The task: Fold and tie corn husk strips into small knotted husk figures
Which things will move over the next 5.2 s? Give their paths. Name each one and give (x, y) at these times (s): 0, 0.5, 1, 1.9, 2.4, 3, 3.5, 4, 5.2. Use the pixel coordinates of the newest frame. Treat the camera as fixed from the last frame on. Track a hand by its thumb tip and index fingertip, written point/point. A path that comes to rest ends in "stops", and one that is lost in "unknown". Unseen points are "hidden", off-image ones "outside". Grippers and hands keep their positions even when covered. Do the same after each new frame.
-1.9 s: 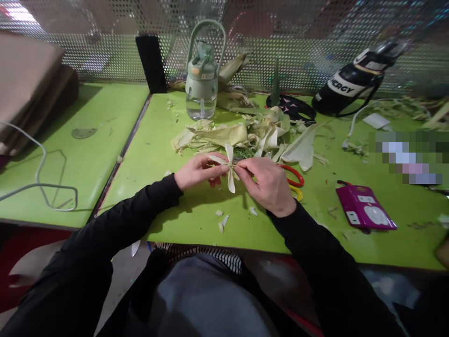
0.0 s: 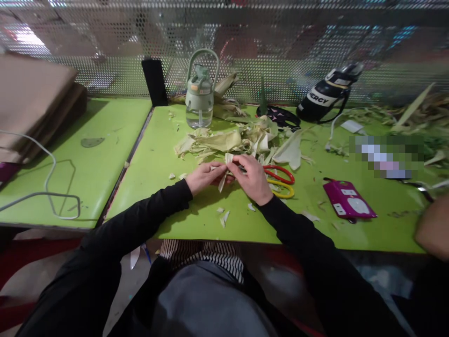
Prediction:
small knotted corn husk figure: (227, 168) (224, 167) (222, 167) (222, 172) (219, 173) (221, 173) (221, 173) (221, 171) (226, 166)
left hand: (232, 165)/(230, 170) (227, 164)/(229, 169) (223, 166)/(226, 170) (221, 168)/(225, 174) (219, 169)/(224, 174) (220, 169)/(225, 173) (220, 170)/(225, 173) (222, 170)/(224, 173) (233, 163)/(227, 166)
right hand: (227, 162)/(229, 164) (227, 163)/(223, 163) (226, 163)/(224, 165) (222, 167)/(229, 172) stops

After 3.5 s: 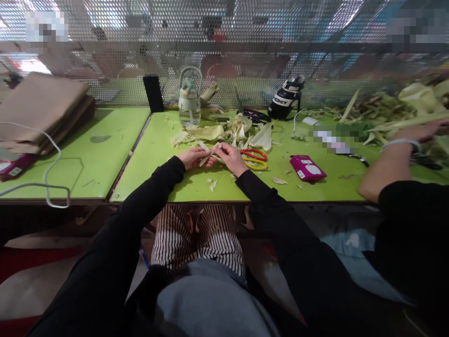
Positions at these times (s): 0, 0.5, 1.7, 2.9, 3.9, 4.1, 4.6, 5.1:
small knotted corn husk figure: (210, 153) (211, 152) (214, 148) (211, 138) (212, 139) (213, 140) (214, 141) (208, 138)
left hand: (210, 152)/(213, 154) (212, 151)/(213, 153) (220, 146)/(215, 148) (212, 139)/(211, 139) (216, 140)/(211, 139) (216, 142)/(213, 140) (217, 143)/(214, 140) (210, 140)/(207, 136)

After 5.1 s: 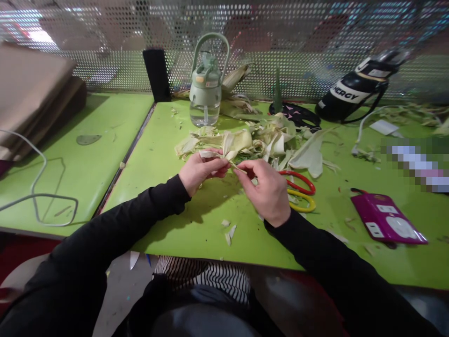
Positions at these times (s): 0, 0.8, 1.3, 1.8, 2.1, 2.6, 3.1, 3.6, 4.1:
small knotted corn husk figure: (227, 158) (229, 168) (231, 169) (234, 163) (234, 166) (228, 168) (229, 168) (229, 170) (233, 166)
left hand: (229, 161)/(224, 154) (233, 180)/(235, 174) (238, 181)/(235, 176) (240, 174)/(237, 173) (237, 171)/(238, 176) (229, 180)/(227, 176) (232, 180)/(231, 178) (230, 180)/(234, 180) (240, 171)/(236, 181)
right hand: (235, 170)/(237, 169) (232, 175)/(231, 172) (233, 170)/(241, 168) (236, 166)/(240, 162) (240, 167)/(237, 164) (233, 174)/(223, 168) (233, 173)/(226, 168) (234, 173)/(225, 169) (235, 172)/(232, 170)

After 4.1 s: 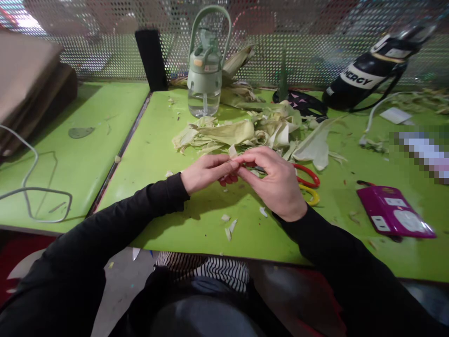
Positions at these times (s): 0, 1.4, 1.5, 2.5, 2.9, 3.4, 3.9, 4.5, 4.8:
small knotted corn husk figure: (234, 158) (229, 169) (229, 170) (235, 165) (234, 164) (228, 166) (228, 168) (234, 165) (236, 166)
left hand: (242, 164)/(237, 174) (233, 171)/(237, 178) (234, 172)/(237, 178) (232, 170)/(239, 165) (233, 168)/(234, 169) (229, 172)/(234, 165) (230, 174)/(232, 171) (230, 168)/(229, 156) (234, 166)/(231, 162)
right hand: (236, 165)/(232, 163) (231, 171)/(228, 166) (231, 172)/(228, 168) (241, 164)/(237, 166) (238, 164)/(236, 165) (232, 169)/(229, 169) (232, 173)/(229, 174) (238, 166)/(237, 167) (237, 164)/(237, 164)

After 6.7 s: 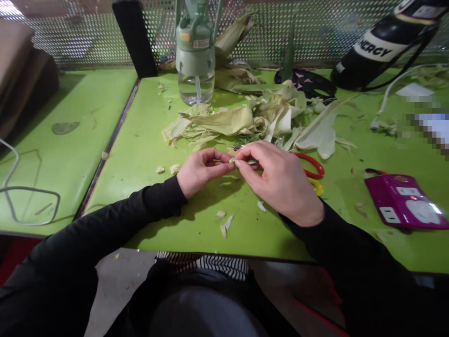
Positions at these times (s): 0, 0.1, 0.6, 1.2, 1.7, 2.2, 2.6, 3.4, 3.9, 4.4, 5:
left hand: (238, 167)/(229, 162) (237, 165)/(230, 163) (233, 167)/(228, 168) (233, 168)/(228, 163) (235, 168)/(229, 161) (235, 168)/(229, 165) (234, 168)/(228, 163) (235, 163)/(223, 160) (240, 166)/(224, 162) (243, 172)/(225, 167) (246, 171)/(233, 158)
right hand: (239, 159)/(236, 166) (239, 159)/(236, 166) (235, 162)/(232, 168) (240, 162)/(237, 170) (241, 161)/(239, 166) (239, 162)/(234, 167) (240, 161)/(235, 164) (232, 153)/(231, 146) (244, 145)/(238, 142) (246, 144)/(240, 135) (250, 142)/(240, 133)

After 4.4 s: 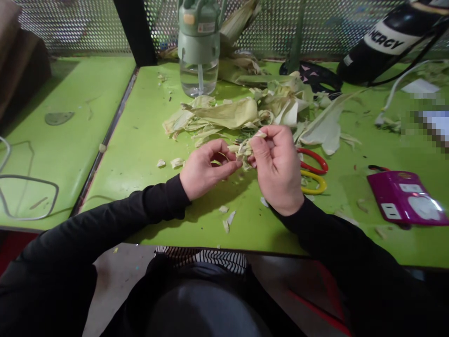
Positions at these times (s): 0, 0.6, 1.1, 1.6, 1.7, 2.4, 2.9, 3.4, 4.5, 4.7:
small knotted corn husk figure: (243, 151) (245, 149) (237, 151) (238, 157) (238, 157) (238, 164) (242, 176) (233, 150) (243, 153) (240, 162)
left hand: (248, 166)/(229, 161) (252, 166)/(238, 152) (245, 157)/(241, 148) (243, 163)/(239, 157) (243, 166)/(239, 159) (253, 171)/(244, 177) (251, 172)/(244, 181) (239, 163)/(233, 150) (241, 154)/(241, 160) (237, 152)/(238, 160)
right hand: (253, 137)/(246, 128) (257, 135)/(246, 126) (242, 143)/(244, 144) (242, 144)/(247, 153) (241, 144)/(243, 146) (233, 153)/(239, 162) (233, 150)/(241, 158) (238, 155)/(240, 166) (240, 147)/(243, 155) (243, 147)/(242, 155)

